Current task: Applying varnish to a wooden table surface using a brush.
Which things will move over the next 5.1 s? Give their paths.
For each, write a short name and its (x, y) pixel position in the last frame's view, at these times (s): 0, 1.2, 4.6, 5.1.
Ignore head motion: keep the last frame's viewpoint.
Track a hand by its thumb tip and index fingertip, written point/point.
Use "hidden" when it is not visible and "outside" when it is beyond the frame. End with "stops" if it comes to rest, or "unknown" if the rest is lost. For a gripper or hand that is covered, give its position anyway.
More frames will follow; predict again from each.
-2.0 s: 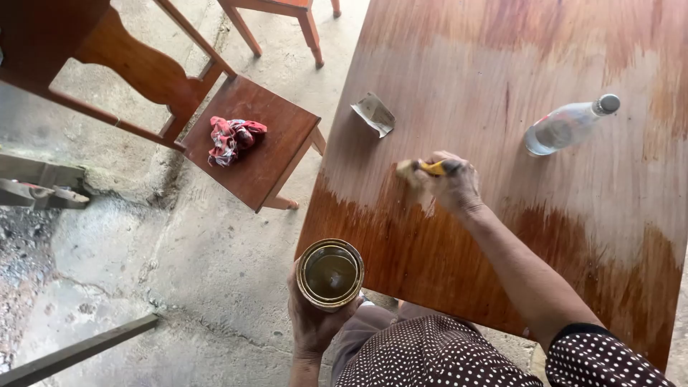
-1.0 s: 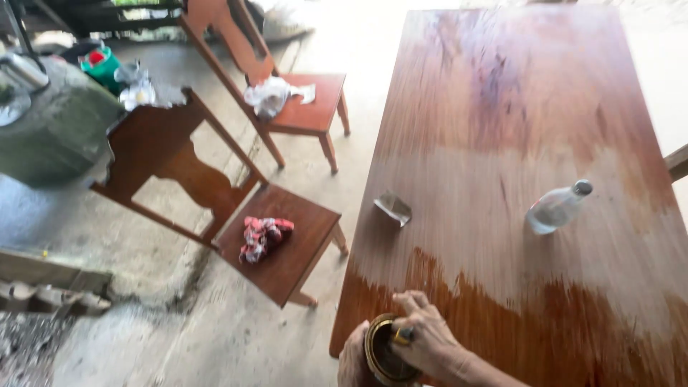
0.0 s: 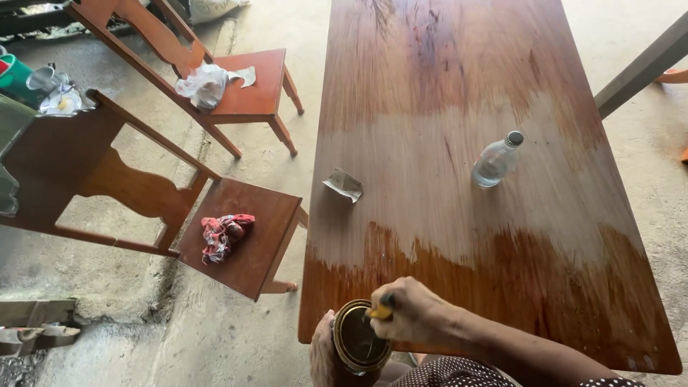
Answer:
yellow-handled paintbrush: (378, 313) (418, 279) (346, 299) (327, 235)
orange varnish can: (360, 339) (335, 345) hidden hidden
left hand: (378, 345)/(325, 315) (367, 359)/(305, 334) unknown
right hand: (375, 321)/(385, 324) (414, 276)/(415, 274) (339, 311)/(341, 307) (318, 235)/(325, 237)

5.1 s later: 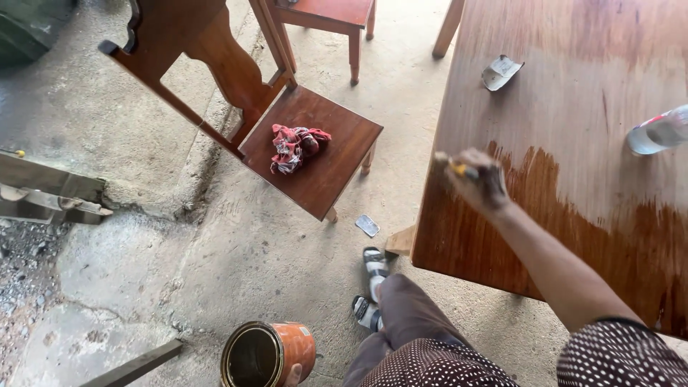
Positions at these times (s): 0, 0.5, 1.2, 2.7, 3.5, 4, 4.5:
yellow-handled paintbrush: (457, 168) (448, 163) (448, 183) (420, 167) (412, 215) (404, 205) (410, 247)
orange varnish can: hidden hidden (251, 213) (197, 215) (208, 218) (217, 254) (221, 274)
right hand: (446, 166)/(453, 170) (439, 170)/(443, 171) (436, 186)/(438, 190) (426, 172)/(431, 176) (415, 221)/(417, 226) (404, 221)/(410, 224) (410, 254)/(414, 257)

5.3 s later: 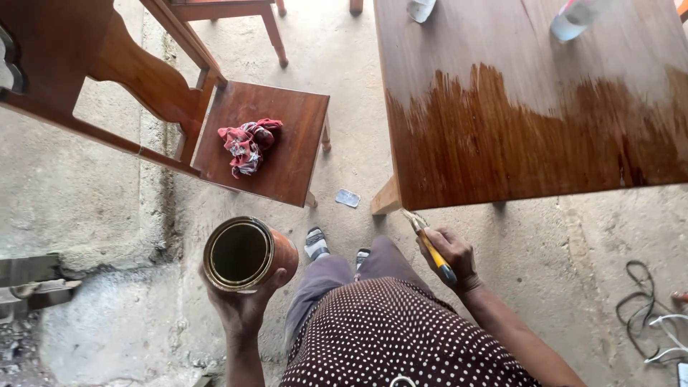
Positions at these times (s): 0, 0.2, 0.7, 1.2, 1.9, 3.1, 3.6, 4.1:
yellow-handled paintbrush: (430, 248) (409, 248) (425, 233) (439, 228) (432, 199) (427, 87) (437, 123) (449, 124)
orange varnish can: (249, 255) (255, 261) (252, 275) (251, 262) (217, 252) (177, 182) (223, 122) (278, 65)
left hand: (283, 273)/(221, 245) (287, 281)/(226, 250) (283, 293)/(218, 264) (279, 281)/(214, 249) (248, 265)/(182, 246) (203, 197)/(149, 172) (245, 144)/(195, 106) (292, 90)/(258, 45)
right hand: (417, 240)/(422, 229) (407, 240)/(413, 233) (421, 227)/(425, 223) (439, 222)/(441, 226) (422, 203)/(426, 198) (417, 92)/(420, 88) (427, 127)/(434, 128) (437, 124)/(441, 121)

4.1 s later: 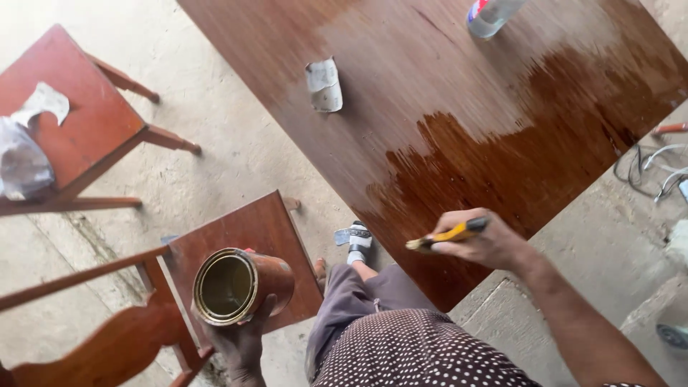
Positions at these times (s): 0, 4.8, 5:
yellow-handled paintbrush: (448, 234) (331, 226) (278, 155)
orange varnish can: (242, 286) outside outside
right hand: (436, 240)/(437, 233) (328, 206)/(329, 212) (303, 205)/(308, 175)

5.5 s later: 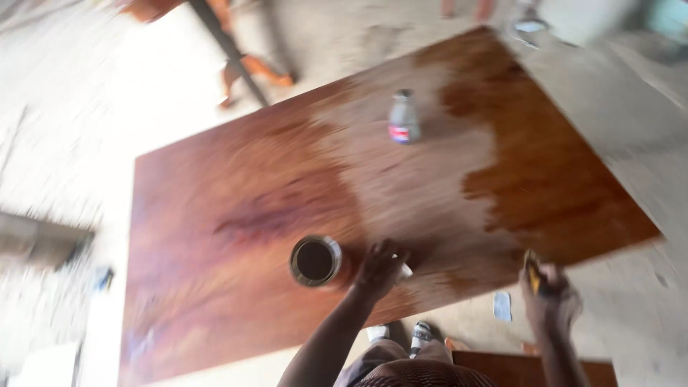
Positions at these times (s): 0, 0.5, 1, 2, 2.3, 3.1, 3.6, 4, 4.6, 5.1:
yellow-handled paintbrush: (534, 275) (586, 254) (464, 297) (585, 278) (482, 313) (465, 289) (519, 254) (550, 240) (453, 266) (560, 225)
folded piece of sandpaper: (402, 269) (376, 340) (247, 328) (263, 299) (257, 300) stops
left hand: (400, 271)/(405, 254) (363, 333)/(368, 324) (242, 330)/(221, 329) (257, 289)/(232, 284) (321, 255)/(292, 237) (334, 253)/(307, 234) (334, 254)/(306, 235) (334, 254)/(306, 235) (332, 253)/(306, 235) (331, 249)/(307, 234)
right hand: (524, 269)/(538, 272) (557, 262)/(560, 261) (450, 297)/(454, 300) (570, 273)/(571, 277) (490, 301)/(491, 308) (463, 284)/(469, 288) (507, 253)/(515, 253) (544, 233)/(545, 239) (453, 258)/(456, 259) (566, 213)/(556, 223)

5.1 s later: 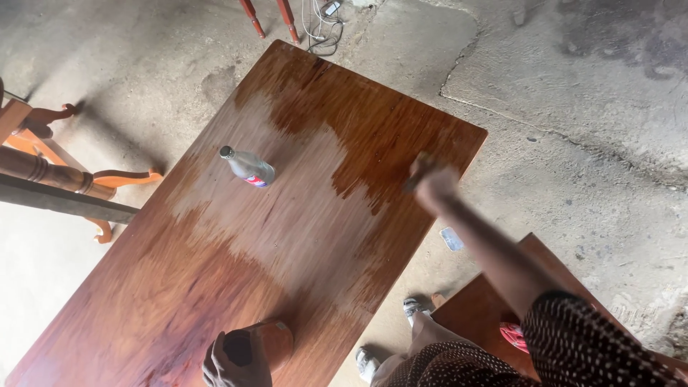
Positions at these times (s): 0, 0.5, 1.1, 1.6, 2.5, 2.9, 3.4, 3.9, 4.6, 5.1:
yellow-handled paintbrush: (417, 175) (399, 187) (361, 259) (351, 335) (387, 333) (318, 368) outside (324, 356) (334, 260) (335, 226)
orange varnish can: (255, 346) (257, 348) (256, 349) (252, 355) (270, 379) outside outside outside (230, 380) outside
left hand: (255, 330)/(222, 335) (261, 335)/(222, 337) (264, 337)/(217, 339) (281, 370)/(207, 358) outside/(223, 370) outside/(250, 366) outside/(252, 367) outside/(260, 374) (258, 382)/outside (250, 385)/outside
right hand: (414, 163)/(414, 176) (390, 186)/(402, 189) (355, 265)/(356, 261) (343, 330)/(344, 325) (366, 332)/(370, 326) (302, 371)/(301, 356) outside/(305, 378) (313, 365)/(319, 362) (320, 268)/(323, 265) (321, 232)/(325, 228)

